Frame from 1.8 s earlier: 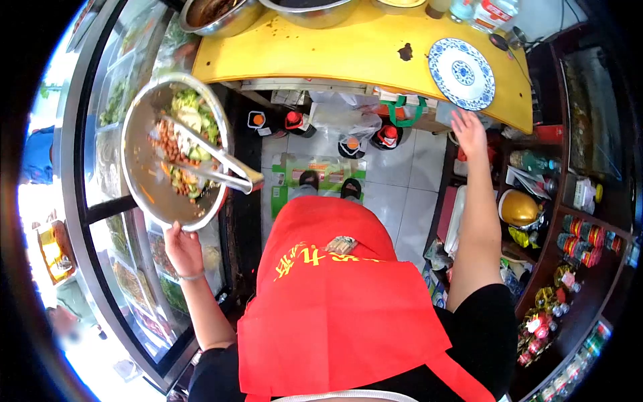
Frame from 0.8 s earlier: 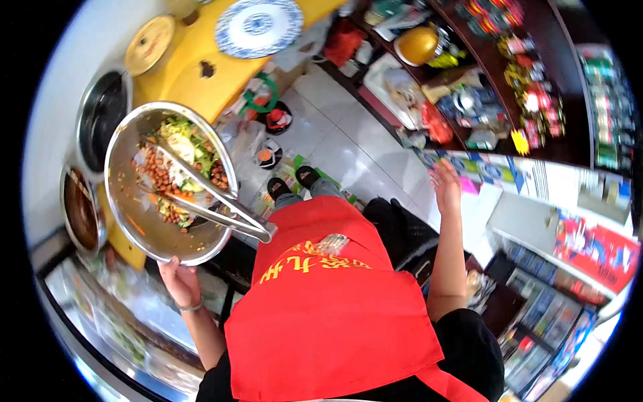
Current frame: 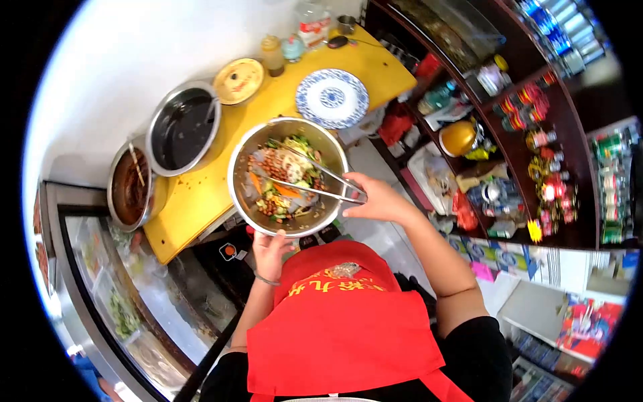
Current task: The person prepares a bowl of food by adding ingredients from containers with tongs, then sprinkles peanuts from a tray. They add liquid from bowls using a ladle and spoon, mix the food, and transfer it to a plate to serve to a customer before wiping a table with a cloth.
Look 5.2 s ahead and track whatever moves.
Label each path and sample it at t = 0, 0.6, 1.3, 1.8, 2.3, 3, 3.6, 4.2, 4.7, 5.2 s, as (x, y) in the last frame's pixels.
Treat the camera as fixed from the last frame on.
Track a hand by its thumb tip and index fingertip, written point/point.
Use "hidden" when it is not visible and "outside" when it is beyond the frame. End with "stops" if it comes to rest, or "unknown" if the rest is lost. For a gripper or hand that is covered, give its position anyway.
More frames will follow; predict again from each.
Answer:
stainless steel mixing bowl: (288, 178) (270, 159) (281, 173) (263, 168) (273, 189) (276, 182) (271, 171) (289, 191) (270, 174) (271, 197)
metal tongs: (313, 182) (294, 187) (303, 177) (304, 197) (306, 172) (302, 175) (278, 199) (295, 182) (293, 204) (293, 178)
left hand: (280, 228)/(275, 218) (268, 207)/(263, 199) (282, 216)/(273, 203) (272, 216)/(264, 205) (280, 235)/(270, 222) (283, 234)/(271, 218) (276, 217)/(267, 206) (286, 243)/(272, 225) (275, 228)/(265, 215) (272, 244)/(261, 228)
right hand: (345, 210)/(346, 177) (319, 189)/(309, 175) (326, 173)/(316, 161) (333, 189)/(334, 187) (330, 176)/(328, 170) (345, 173)/(342, 168) (324, 195)/(325, 193) (339, 184)/(338, 182) (338, 194)/(335, 192) (334, 180)/(333, 178)

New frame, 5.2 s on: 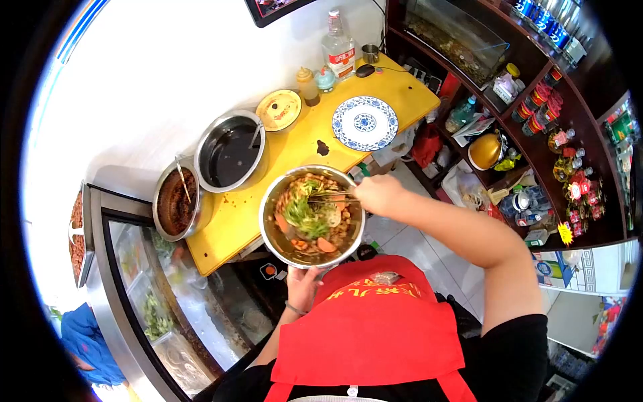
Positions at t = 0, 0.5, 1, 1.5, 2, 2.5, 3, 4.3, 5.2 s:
stainless steel mixing bowl: (312, 217) (306, 198) (311, 213) (320, 205) (313, 204) (324, 218) (334, 143) (349, 98) (342, 95)
metal tongs: (334, 196) (322, 214) (342, 203) (340, 208) (356, 203) (352, 194) (347, 82) (377, 93) (378, 108)
left hand: (313, 259)/(304, 245) (311, 245)/(302, 233) (315, 255)/(305, 242) (319, 251)/(312, 240) (317, 250)/(309, 238) (311, 263)/(304, 247) (305, 184)/(302, 167) (342, 134)/(335, 123) (338, 131)/(331, 121)
right hand: (368, 202)/(368, 199) (360, 209)/(355, 204) (372, 201)/(374, 200) (365, 212)/(360, 210) (381, 206)/(380, 204) (386, 201)/(383, 197) (386, 74)/(377, 70) (404, 107)/(395, 93) (399, 119)/(395, 110)

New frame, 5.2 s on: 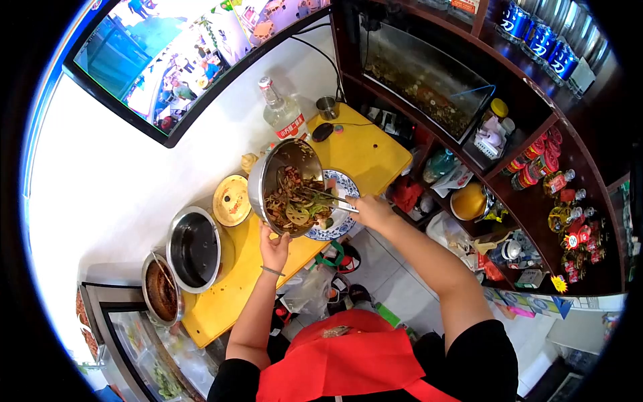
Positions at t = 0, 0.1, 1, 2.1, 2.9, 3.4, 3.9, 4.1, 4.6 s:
stainless steel mixing bowl: (286, 188) (286, 189) (289, 182) (280, 179) (284, 178) (280, 176) (259, 199) (263, 233) (274, 278)
metal tongs: (329, 200) (333, 197) (328, 201) (325, 208) (320, 208) (321, 208) (301, 240) (282, 241) (284, 274)
left hand: (287, 232)/(278, 223) (286, 232)/(277, 224) (287, 224)/(279, 223) (281, 225)/(273, 224) (284, 226)/(277, 227) (280, 232)/(272, 231) (273, 253)/(262, 251) (274, 281)/(262, 274) (280, 319)/(274, 310)
right hand: (354, 211)/(350, 197) (357, 208)/(352, 193) (347, 214)/(349, 194) (352, 225)/(349, 202) (350, 223)/(350, 201) (352, 228)/(347, 207) (332, 254)/(331, 225) (321, 267)/(312, 235) (359, 226)/(359, 220)

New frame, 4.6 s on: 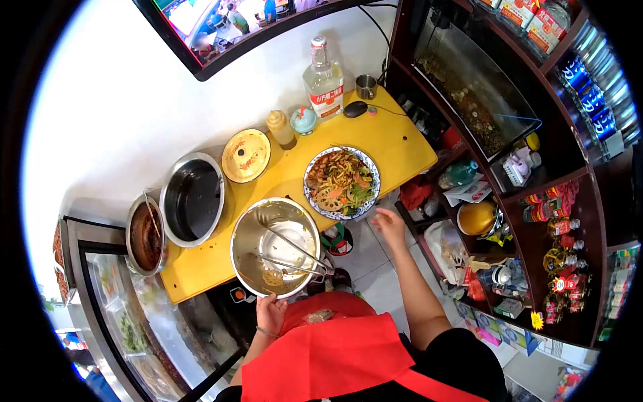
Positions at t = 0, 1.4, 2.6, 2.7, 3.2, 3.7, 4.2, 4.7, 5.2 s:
stainless steel mixing bowl: (275, 248) (274, 216) hidden hidden hidden hidden hidden hidden hidden
blue and white patterned plate: (342, 183) (398, 281) (491, 382) (503, 381) (529, 394) outside outside hidden hidden
left hand: (273, 294)/(268, 282) (279, 260)/(283, 251) (478, 372)/(484, 367) (495, 370)/(498, 366) (533, 378)/(532, 378) (536, 393)/(532, 395) outside outside unknown
right hand: (374, 214)/(375, 207) (398, 309)/(406, 297) (441, 398)/(442, 393) (435, 395)/(434, 392) (404, 391)/(402, 396) outside unknown

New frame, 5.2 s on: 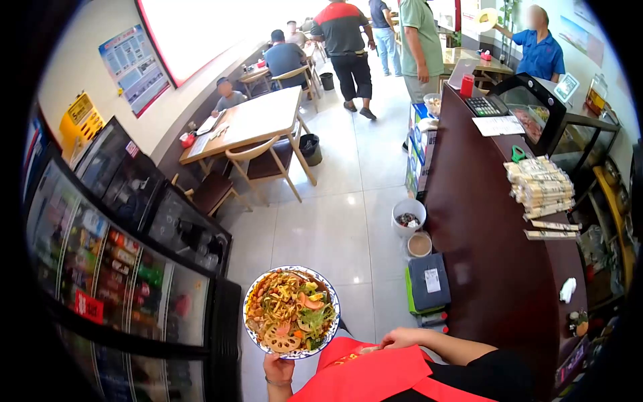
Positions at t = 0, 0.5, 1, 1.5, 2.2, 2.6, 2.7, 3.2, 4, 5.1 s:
blue and white patterned plate: (291, 312) (291, 154) (301, 92) (319, 60) (328, 44) (338, 33) (339, 32) (343, 28) (347, 27) (362, 21)
bunch of wrapped disposable chopsticks: (370, 349) (338, 236) (357, 136) (366, 85) (357, 52) (362, 46) (363, 44) (367, 38) (373, 41) (378, 36)
left hand: (276, 353)/(276, 330) (266, 185)/(276, 177) (285, 113)/(289, 111) (308, 72)/(312, 74) (321, 52)/(322, 54) (332, 40)/(334, 42) (334, 38)/(335, 40) (338, 33)/(339, 34) (342, 31)/(343, 32) (357, 23)/(358, 25)
right hand: (385, 346)/(382, 345) (338, 236)/(343, 238) (334, 120)/(335, 125) (369, 84)/(367, 86) (358, 57)/(359, 58) (383, 84)/(384, 86) (384, 78)/(385, 80) (366, 42)/(367, 43) (371, 41)/(373, 43) (375, 37)/(375, 37)

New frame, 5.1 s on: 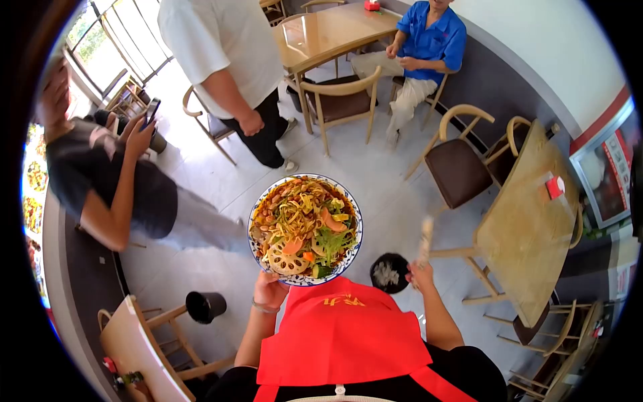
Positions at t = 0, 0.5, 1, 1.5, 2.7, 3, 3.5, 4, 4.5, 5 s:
blue and white patterned plate: (304, 229) (338, 51) (356, 12) (329, 13) (337, 20) stops
bunch of wrapped disposable chopsticks: (425, 244) (408, 84) (397, 32) (362, 28) (379, 52) (384, 64) (348, 46) (332, 48) (335, 44) (338, 46)
left hand: (275, 274)/(282, 246) (302, 102)/(310, 94) (334, 47)/(335, 45) (318, 41)/(318, 39) (336, 40)/(336, 41) (341, 36)/(339, 37) (326, 41)/(325, 41) (311, 48)/(311, 46) (318, 42)/(319, 40) (331, 38)/(330, 37)
right hand: (413, 264)/(415, 263) (390, 95)/(385, 95) (383, 39)/(380, 39) (351, 34)/(350, 35) (370, 53)/(371, 57) (378, 65)/(378, 69) (346, 47)/(346, 51) (332, 51)/(333, 52) (343, 43)/(344, 46) (350, 47)/(350, 49)

